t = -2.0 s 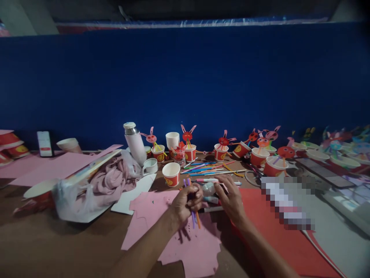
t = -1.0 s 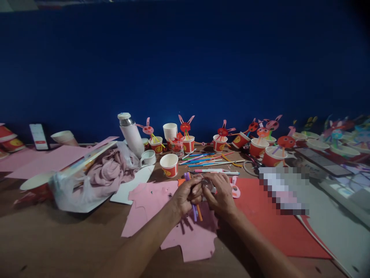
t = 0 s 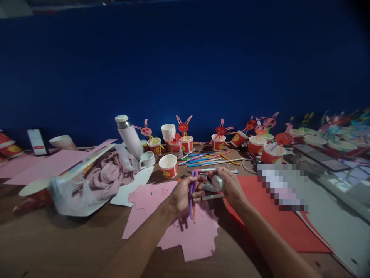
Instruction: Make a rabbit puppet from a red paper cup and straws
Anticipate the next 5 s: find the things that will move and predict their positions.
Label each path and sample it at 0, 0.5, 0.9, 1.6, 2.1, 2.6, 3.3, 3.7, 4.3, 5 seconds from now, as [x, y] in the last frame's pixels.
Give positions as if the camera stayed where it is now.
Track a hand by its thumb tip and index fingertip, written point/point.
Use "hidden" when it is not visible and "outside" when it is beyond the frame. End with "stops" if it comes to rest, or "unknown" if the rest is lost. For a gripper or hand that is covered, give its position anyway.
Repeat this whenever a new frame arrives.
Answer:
bunch of purple and orange straws: [193, 195] [194, 199] [193, 201] [193, 201] [193, 202] [194, 201] [193, 201] [192, 201] [192, 201] [192, 197]
roll of clear tape: [217, 183] [215, 189] [217, 187] [214, 190] [213, 190] [211, 188] [213, 189] [210, 190] [210, 190] [210, 187]
left hand: [198, 178]/[205, 178] [204, 182]/[205, 184] [207, 185]/[205, 188] [204, 185]/[207, 187] [205, 186]/[205, 189] [205, 186]/[206, 189] [208, 185]/[204, 190] [207, 184]/[204, 189] [206, 184]/[203, 188] [204, 179]/[202, 182]
right hand: [217, 169]/[214, 174] [209, 174]/[212, 180] [212, 173]/[214, 176] [209, 177]/[211, 180] [208, 178]/[210, 182] [211, 175]/[211, 179] [211, 175]/[212, 181] [209, 177]/[211, 183] [208, 179]/[209, 184] [210, 175]/[210, 180]

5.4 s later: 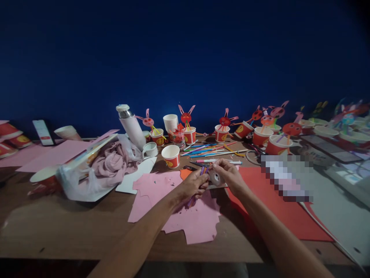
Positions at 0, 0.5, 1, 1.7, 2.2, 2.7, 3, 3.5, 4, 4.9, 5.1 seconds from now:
bunch of purple and orange straws: [196, 188] [198, 186] [198, 187] [199, 186] [198, 186] [197, 182] [197, 182] [197, 183] [197, 183] [200, 181] [200, 179]
roll of clear tape: [215, 177] [214, 181] hidden hidden hidden [213, 178] [213, 176] [211, 176] [211, 176] [217, 186] [216, 187]
right hand: [213, 165]/[215, 168] [209, 170]/[214, 172] [208, 172]/[213, 173] [210, 170]/[215, 172] [212, 166]/[216, 169] [213, 166]/[213, 172] [213, 165]/[211, 169] [213, 166]/[210, 170] [212, 167]/[209, 170] [209, 171]/[209, 178] [210, 172]/[209, 178]

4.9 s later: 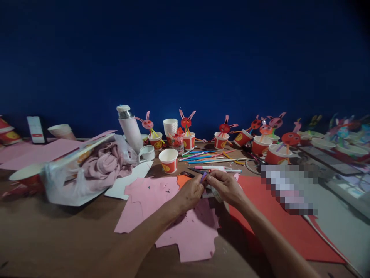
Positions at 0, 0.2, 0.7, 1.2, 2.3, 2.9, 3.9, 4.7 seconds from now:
bunch of purple and orange straws: [198, 188] [198, 186] [202, 183] [204, 183] [205, 183] [205, 183] [203, 181] [195, 191]
roll of clear tape: [216, 194] [215, 195] [217, 199] [217, 201] [216, 203] [212, 200] [212, 197] [211, 185]
left hand: [206, 184]/[210, 181] [204, 183]/[210, 181] [202, 187]/[207, 184] [204, 186]/[208, 185] [206, 182]/[207, 189] [204, 182]/[203, 188] [203, 178]/[201, 190] [201, 183]/[203, 198]
right hand: [208, 177]/[208, 185] [209, 178]/[208, 185] [208, 182]/[206, 188] [209, 183]/[211, 191] [210, 183]/[211, 191] [208, 187]/[210, 192] [208, 185]/[202, 188] [208, 188]/[198, 172]

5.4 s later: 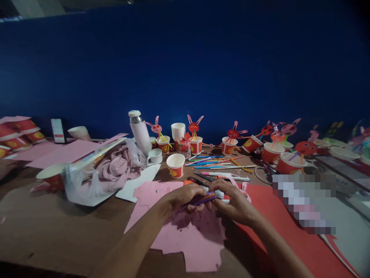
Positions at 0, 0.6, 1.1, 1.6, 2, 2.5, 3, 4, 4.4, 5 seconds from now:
bunch of purple and orange straws: [201, 202] [205, 198] [208, 193] [208, 193] [210, 193] [195, 191] [197, 194] [194, 202] [192, 204] [191, 206]
roll of clear tape: [219, 195] [219, 195] [214, 201] [217, 207] [217, 205] [213, 192] [213, 189] [206, 189] [206, 185] [204, 186]
left hand: [206, 195]/[210, 209] [213, 189]/[210, 200] [214, 191]/[210, 201] [216, 196]/[210, 206] [216, 196]/[209, 201] [210, 184]/[205, 188] [212, 186]/[206, 192] [209, 201]/[202, 204] [208, 201]/[201, 207] [207, 205]/[203, 209]
right hand: [215, 198]/[209, 196] [216, 196]/[209, 191] [218, 190]/[208, 188] [214, 189]/[215, 197] [218, 181]/[212, 187] [217, 191]/[217, 191] [213, 192]/[212, 193] [209, 198]/[209, 195] [210, 194]/[209, 192] [213, 193]/[207, 191]

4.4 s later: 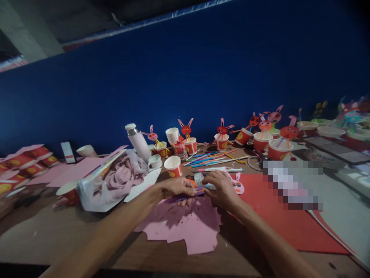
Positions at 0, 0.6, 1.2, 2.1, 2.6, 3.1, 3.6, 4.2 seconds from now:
bunch of purple and orange straws: [186, 197] [185, 198] [182, 198] [195, 183] [198, 188] [195, 184] stops
left hand: [199, 193]/[195, 199] [198, 195]/[197, 200] [197, 196]/[195, 196] [202, 184]/[204, 188] [197, 188]/[200, 192] [194, 181]/[197, 184] [197, 177]/[201, 180] [200, 177]/[203, 175]
right hand: [203, 187]/[203, 185] [205, 186]/[200, 185] [206, 185]/[198, 181] [202, 182]/[203, 182] [204, 179]/[205, 183] stops

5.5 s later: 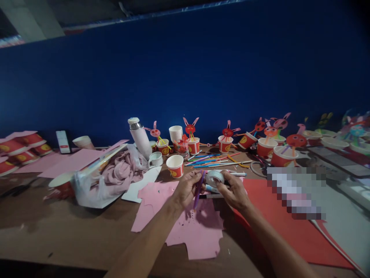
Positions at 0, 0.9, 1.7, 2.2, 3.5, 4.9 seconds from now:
bunch of purple and orange straws: [199, 191] [196, 192] [201, 195] [206, 194] [213, 180] [208, 177]
left hand: [204, 173]/[205, 174] [210, 174]/[209, 175] [215, 177]/[213, 176] [212, 177]/[211, 176] [216, 174]/[214, 174] [209, 175]/[213, 172]
right hand: [218, 181]/[220, 185] [214, 180]/[208, 175] [212, 182]/[207, 174] [215, 183]/[211, 179] [217, 181]/[215, 179] [214, 181]/[213, 170]

